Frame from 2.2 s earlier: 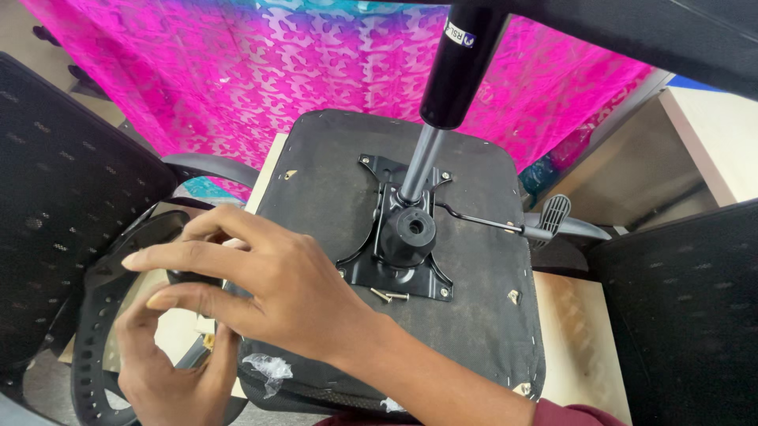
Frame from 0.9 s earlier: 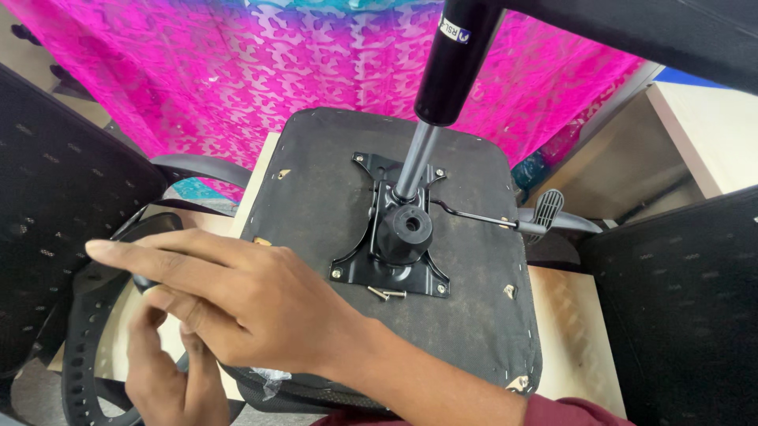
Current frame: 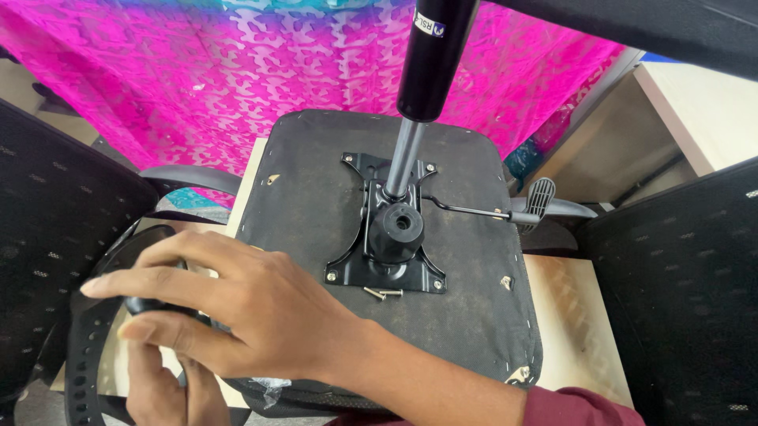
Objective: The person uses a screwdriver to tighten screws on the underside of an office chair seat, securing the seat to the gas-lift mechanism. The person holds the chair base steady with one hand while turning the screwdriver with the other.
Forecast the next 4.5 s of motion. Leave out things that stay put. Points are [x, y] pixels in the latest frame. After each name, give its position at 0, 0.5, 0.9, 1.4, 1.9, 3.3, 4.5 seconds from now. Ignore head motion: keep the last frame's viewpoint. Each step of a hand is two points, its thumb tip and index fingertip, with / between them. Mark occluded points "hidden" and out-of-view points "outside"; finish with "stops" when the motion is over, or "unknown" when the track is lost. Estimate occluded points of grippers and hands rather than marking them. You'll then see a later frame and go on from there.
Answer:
black-handled screwdriver: [148, 305] [136, 311] [147, 313] [131, 312] [126, 313] [123, 329] [155, 335]
left hand: [189, 328]/[150, 299] [195, 323]/[141, 309] [220, 332]/[150, 320] [200, 328]/[171, 297] [204, 324]/[141, 318] [214, 332]/[159, 318] [213, 322]/[142, 314]
right hand: [149, 333]/[115, 303] [148, 335]/[105, 297] [136, 338]/[99, 297] [130, 334]/[89, 306] [136, 333]/[91, 302] [131, 353]/[86, 318] [142, 362]/[112, 335]

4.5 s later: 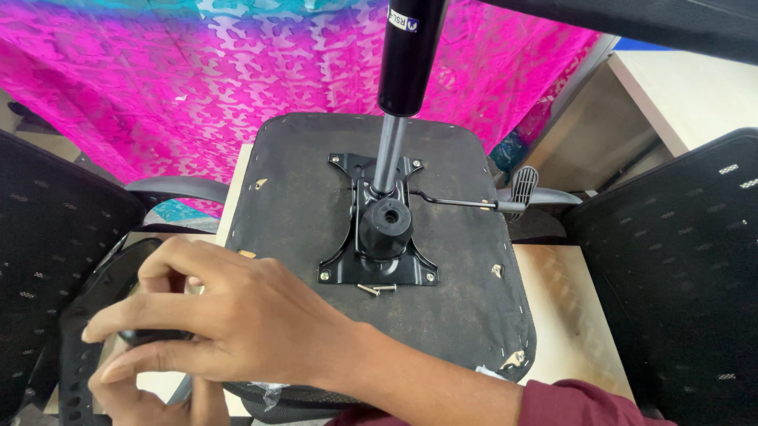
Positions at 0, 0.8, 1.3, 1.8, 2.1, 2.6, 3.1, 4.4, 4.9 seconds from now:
black-handled screwdriver: [148, 337] [140, 335] [115, 325] [140, 342] [139, 340] [112, 327] [113, 337] [124, 330] [117, 339]
left hand: [207, 324]/[134, 319] [210, 337]/[151, 321] [188, 335]/[158, 310] [206, 330]/[141, 306] [211, 337]/[146, 319] [204, 332]/[150, 304] [205, 342]/[153, 317] [250, 316]/[202, 293] [253, 322]/[211, 301]
right hand: [136, 363]/[105, 337] [147, 353]/[100, 325] [146, 339]/[95, 307] [137, 360]/[95, 327] [139, 358]/[97, 331] [141, 349]/[85, 323] [135, 349]/[83, 324] [144, 359]/[112, 320] [136, 376]/[119, 328]

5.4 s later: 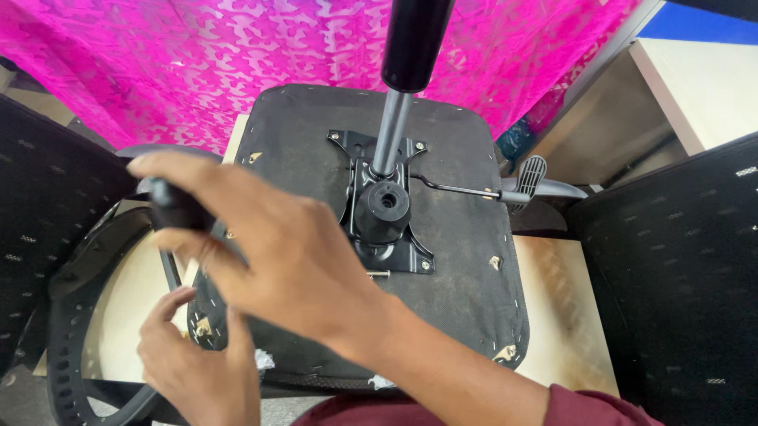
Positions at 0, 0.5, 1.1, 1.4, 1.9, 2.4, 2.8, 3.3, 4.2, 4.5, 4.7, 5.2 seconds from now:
black-handled screwdriver: [175, 213] [336, 134] [350, 144] [351, 149] [332, 143] [235, 153] [224, 153] [186, 161] [196, 158] [199, 162] [205, 163] [230, 155]
silver screw: hidden hidden hidden hidden [205, 217] [218, 231] [218, 231] [219, 233] [222, 233] stops
left hand: [234, 307]/[188, 291] [370, 285]/[370, 265] [366, 291]/[358, 280] [331, 274]/[331, 269] [223, 215]/[208, 215] [230, 231]/[221, 228] [236, 230]/[222, 225] [237, 234]/[222, 228] [238, 232]/[225, 231] [239, 232]/[225, 229] [239, 231]/[225, 230] [236, 231]/[229, 222]
right hand: [176, 257]/[178, 191] [327, 129]/[348, 81] [347, 133]/[368, 96] [348, 138]/[368, 99] [330, 133]/[347, 91] [223, 140]/[235, 85] [208, 141]/[213, 86] [156, 136]/[139, 77] [164, 141]/[153, 93] [169, 140]/[159, 98] [176, 139]/[161, 95] [218, 126]/[210, 88]

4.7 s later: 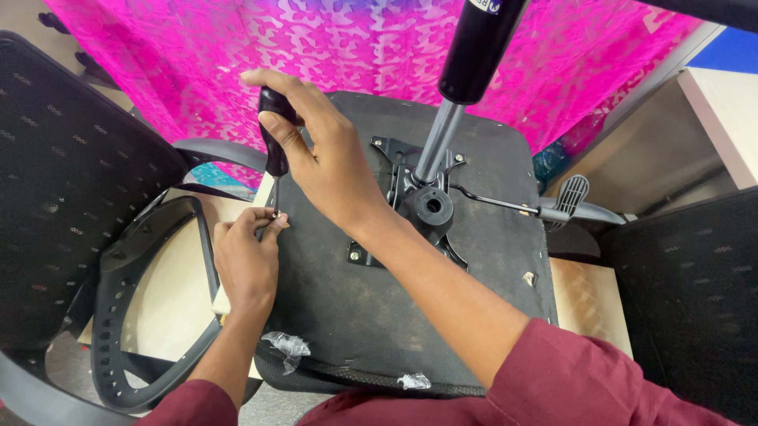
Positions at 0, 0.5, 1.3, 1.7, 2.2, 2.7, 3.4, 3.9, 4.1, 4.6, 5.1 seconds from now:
black-handled screwdriver: [276, 144] [299, 139] [307, 137] [296, 138] [264, 144] [244, 155] [245, 152] [234, 142] [250, 145] [231, 135] [263, 134]
right hand: [255, 120]/[247, 79] [293, 110]/[289, 76] [305, 107]/[301, 71] [296, 108]/[292, 74] [255, 120]/[242, 77] [217, 143]/[207, 93] [224, 148]/[208, 100] [218, 144]/[204, 99] [210, 156]/[204, 117] [229, 136]/[205, 94] [231, 134]/[216, 93]

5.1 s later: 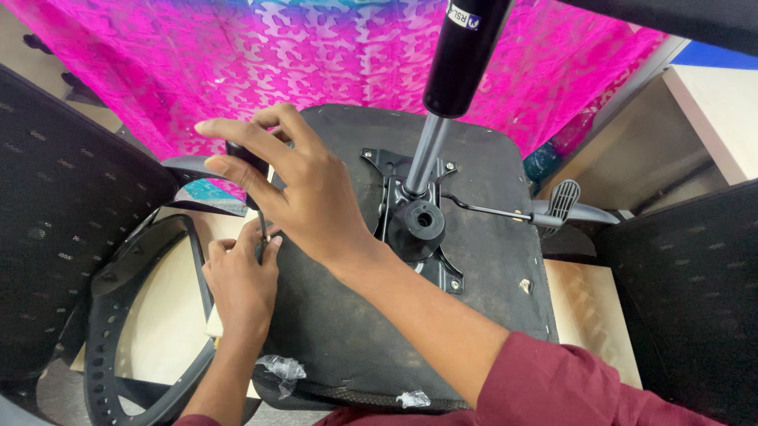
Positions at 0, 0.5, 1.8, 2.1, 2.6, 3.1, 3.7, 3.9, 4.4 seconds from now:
black-handled screwdriver: [246, 161] [214, 149] [225, 158] [209, 146] [225, 163] [204, 149] [212, 144] [225, 164] [201, 148]
left hand: [278, 242]/[262, 222] [276, 246]/[263, 226] [271, 239]/[258, 227] [268, 237]/[254, 229] [266, 238]/[252, 228] [265, 237]/[249, 227] stops
right hand: [214, 163]/[196, 123] [206, 169]/[189, 124] [199, 172]/[187, 129] [193, 166]/[182, 124] [191, 168]/[182, 129] [197, 169]/[181, 119] [204, 160]/[190, 112] [192, 174]/[186, 129] [192, 167]/[176, 115]

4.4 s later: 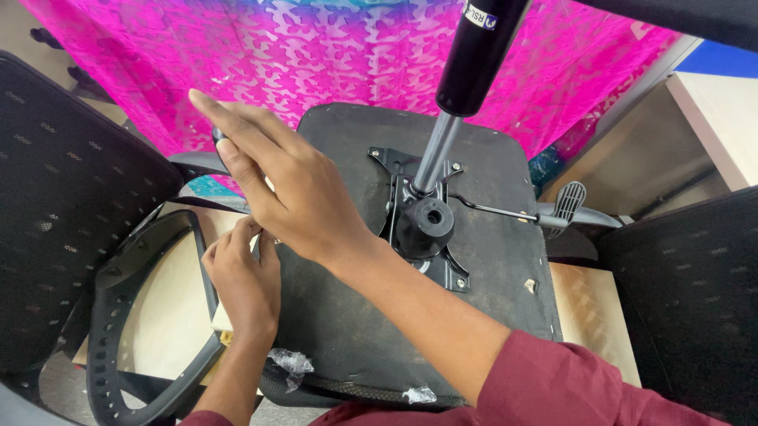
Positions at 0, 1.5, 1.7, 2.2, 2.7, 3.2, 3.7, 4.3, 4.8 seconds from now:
black-handled screwdriver: [220, 140] [239, 154] [215, 144] [243, 160] [220, 139] [237, 158] [217, 156] [233, 169] [238, 157]
left hand: [268, 230]/[263, 222] [272, 228]/[263, 223] [270, 230]/[263, 224] [271, 232]/[265, 227] [273, 231]/[264, 226] [272, 229]/[265, 224] [272, 228]/[265, 224] [238, 219]/[251, 214] [244, 218]/[251, 213]
right hand: [211, 158]/[197, 106] [207, 159]/[202, 119] [216, 153]/[192, 103] [200, 161]/[190, 128] [215, 151]/[199, 102] [205, 164]/[193, 126] [213, 157]/[188, 109] [217, 154]/[194, 111] [209, 161]/[201, 119]

